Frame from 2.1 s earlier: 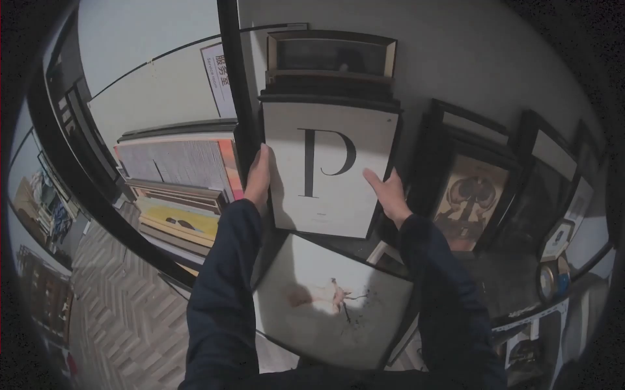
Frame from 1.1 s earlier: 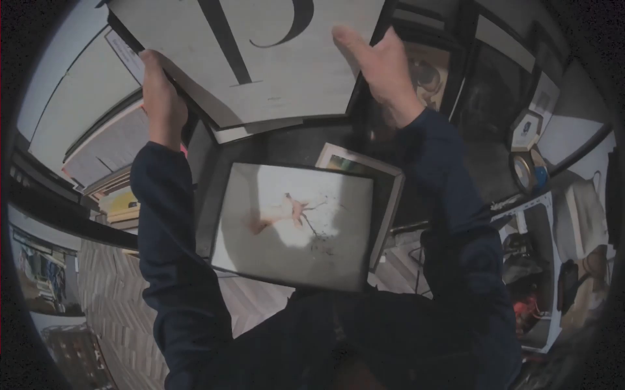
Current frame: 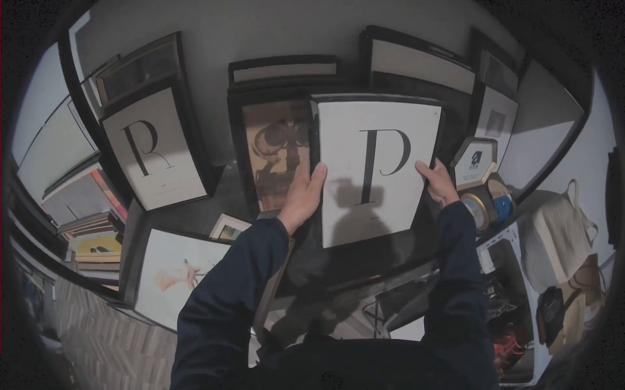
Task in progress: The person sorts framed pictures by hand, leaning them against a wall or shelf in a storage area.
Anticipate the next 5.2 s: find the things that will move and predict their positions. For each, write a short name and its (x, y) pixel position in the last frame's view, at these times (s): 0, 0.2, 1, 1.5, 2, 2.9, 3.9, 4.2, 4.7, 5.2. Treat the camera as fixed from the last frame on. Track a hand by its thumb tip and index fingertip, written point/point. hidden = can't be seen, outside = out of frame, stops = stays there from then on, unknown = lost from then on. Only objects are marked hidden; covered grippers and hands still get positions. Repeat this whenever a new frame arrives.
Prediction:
framed watercolor bird picture: (178, 276) (178, 276) (178, 276) (178, 276) (188, 295) (179, 303) (117, 177) (130, 165) (141, 159) (149, 156)
left hand: (322, 162)/(309, 150) (324, 157)/(307, 153) (318, 165)/(298, 154) (157, 279)/(157, 270) (172, 329)/(185, 322) (158, 318)/(164, 314) (86, 196)/(93, 196) (101, 183)/(109, 181) (107, 175)/(115, 175) (113, 171)/(123, 171)
right hand: (418, 160)/(418, 152) (413, 156)/(411, 150) (406, 156)/(413, 147) (430, 154)/(436, 140) (260, 257)/(244, 242) (273, 275)/(263, 256) (171, 157)/(190, 147) (182, 154)/(198, 143) (189, 152)/(204, 145) (201, 151)/(213, 146)

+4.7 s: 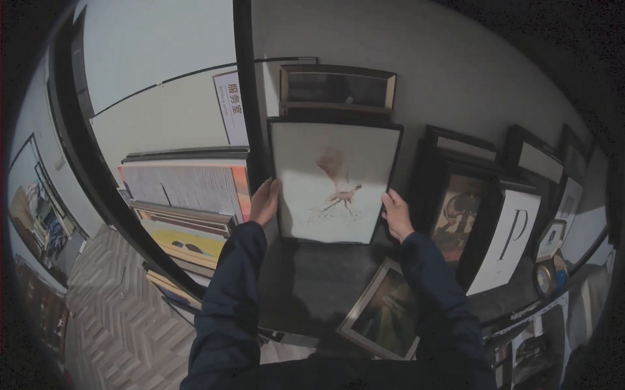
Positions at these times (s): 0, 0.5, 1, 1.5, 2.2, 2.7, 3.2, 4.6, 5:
left hand: (276, 181)/(270, 182) (279, 178)/(280, 180) (282, 181)/(285, 182) (282, 202)/(278, 199) (291, 219)/(280, 217) (294, 227)/(284, 220) (288, 225)/(284, 221) (290, 209)/(278, 202) (298, 207)/(285, 202)
right hand: (384, 193)/(388, 190) (383, 194)/(387, 191) (385, 193)/(389, 190) (382, 207)/(385, 202) (375, 221)/(382, 215) (374, 230)/(375, 226) (372, 230)/(374, 225) (362, 225)/(377, 214) (367, 226)/(376, 215)

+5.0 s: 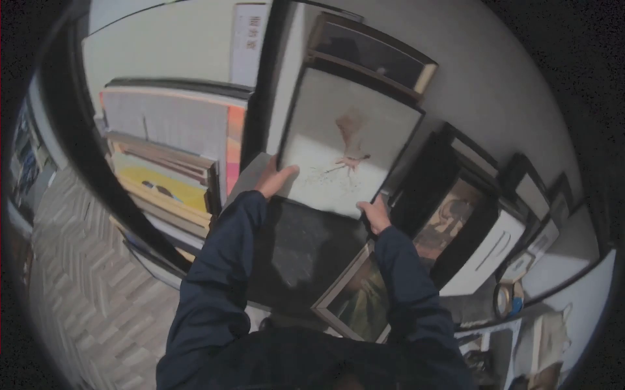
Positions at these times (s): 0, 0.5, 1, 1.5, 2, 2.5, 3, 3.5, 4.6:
framed watercolor bird picture: (345, 144) (327, 142) stops
left hand: (293, 169)/(276, 160) (300, 160)/(277, 138) (347, 281)/(351, 264) (350, 299)/(353, 280) (380, 312)/(375, 301) (394, 324)/(387, 317) (389, 319)/(384, 311) (432, 316)/(428, 305) (469, 265)/(458, 245)
right hand: (358, 202)/(367, 192) (395, 223)/(390, 219) (411, 320)/(406, 326) (395, 327)/(396, 341) (401, 327)/(389, 331) (406, 329)/(397, 336) (473, 300)/(466, 296) (501, 272)/(501, 267) (498, 259)/(499, 254)

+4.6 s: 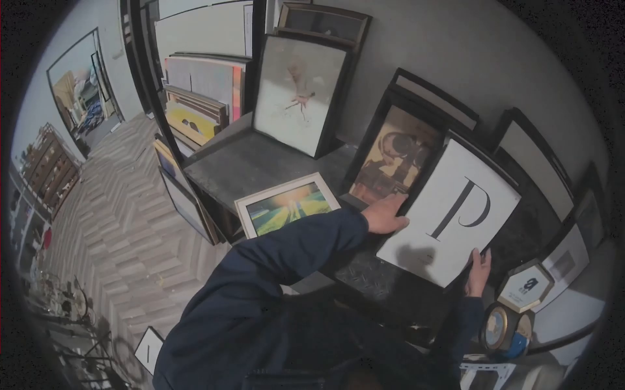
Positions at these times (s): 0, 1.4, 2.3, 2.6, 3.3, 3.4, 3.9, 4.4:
left hand: (408, 219)/(403, 196) (408, 229)/(405, 194) (395, 229)/(397, 196) (322, 205)/(322, 173) (199, 354)/(196, 351) (195, 366)/(194, 364) outside (167, 383)/(172, 385)
right hand: (478, 249)/(487, 250) (477, 242)/(487, 250) (480, 249)/(492, 253) (488, 250)/(500, 240) (188, 284)/(182, 261) (153, 289)/(146, 275) (93, 321)/(93, 324) (79, 300)/(77, 299)

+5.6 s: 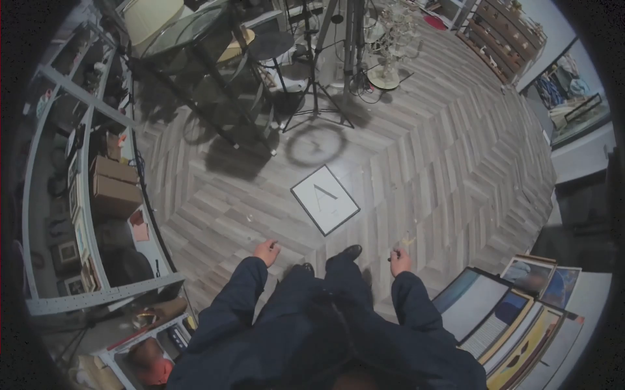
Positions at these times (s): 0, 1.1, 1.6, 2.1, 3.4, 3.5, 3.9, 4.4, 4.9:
framed letter A print: (325, 200) (325, 200) (323, 199) (323, 200) (415, 384) outside outside outside outside
left hand: (279, 246)/(276, 242) (310, 220)/(307, 223) (313, 212)/(312, 217) (298, 198)/(294, 206) (430, 342)/(423, 337) (428, 364)/(422, 356) outside outside outside
right hand: (393, 252)/(393, 250) (358, 210)/(362, 206) (346, 202)/(354, 199) (346, 202)/(349, 211) outside outside outside outside outside

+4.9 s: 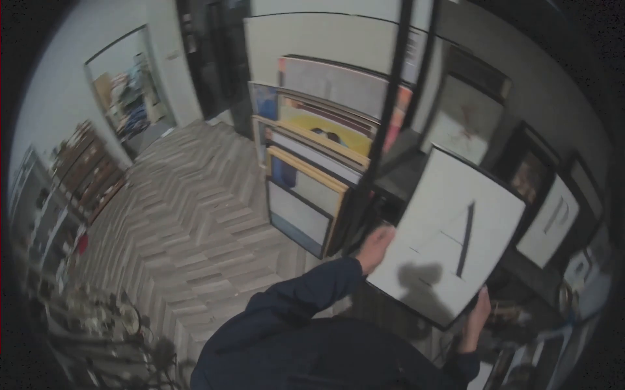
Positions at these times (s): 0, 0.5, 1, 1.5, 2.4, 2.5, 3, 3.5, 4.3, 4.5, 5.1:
framed letter A print: (445, 237) (450, 222) (489, 188) (515, 162) (473, 134) (472, 134) (473, 134) (477, 135) (468, 136) stops
left hand: (391, 231)/(395, 236) (380, 210)/(378, 209) (427, 171)/(420, 169) (457, 140)/(456, 149) (429, 123)/(427, 127) (429, 124)/(428, 128) (405, 148)/(418, 137) (440, 126)/(428, 130) (429, 128)/(424, 134) (431, 128)/(426, 134) (435, 124)/(429, 131)
right hand: (482, 291)/(481, 285) (469, 270)/(461, 271) (503, 235)/(498, 228) (523, 198)/(523, 190) (488, 171)/(491, 168) (487, 171)/(489, 168) (486, 174)/(488, 171) (486, 173)/(488, 169) (482, 176)/(487, 172) (486, 174)/(488, 173) (487, 170)/(487, 169)

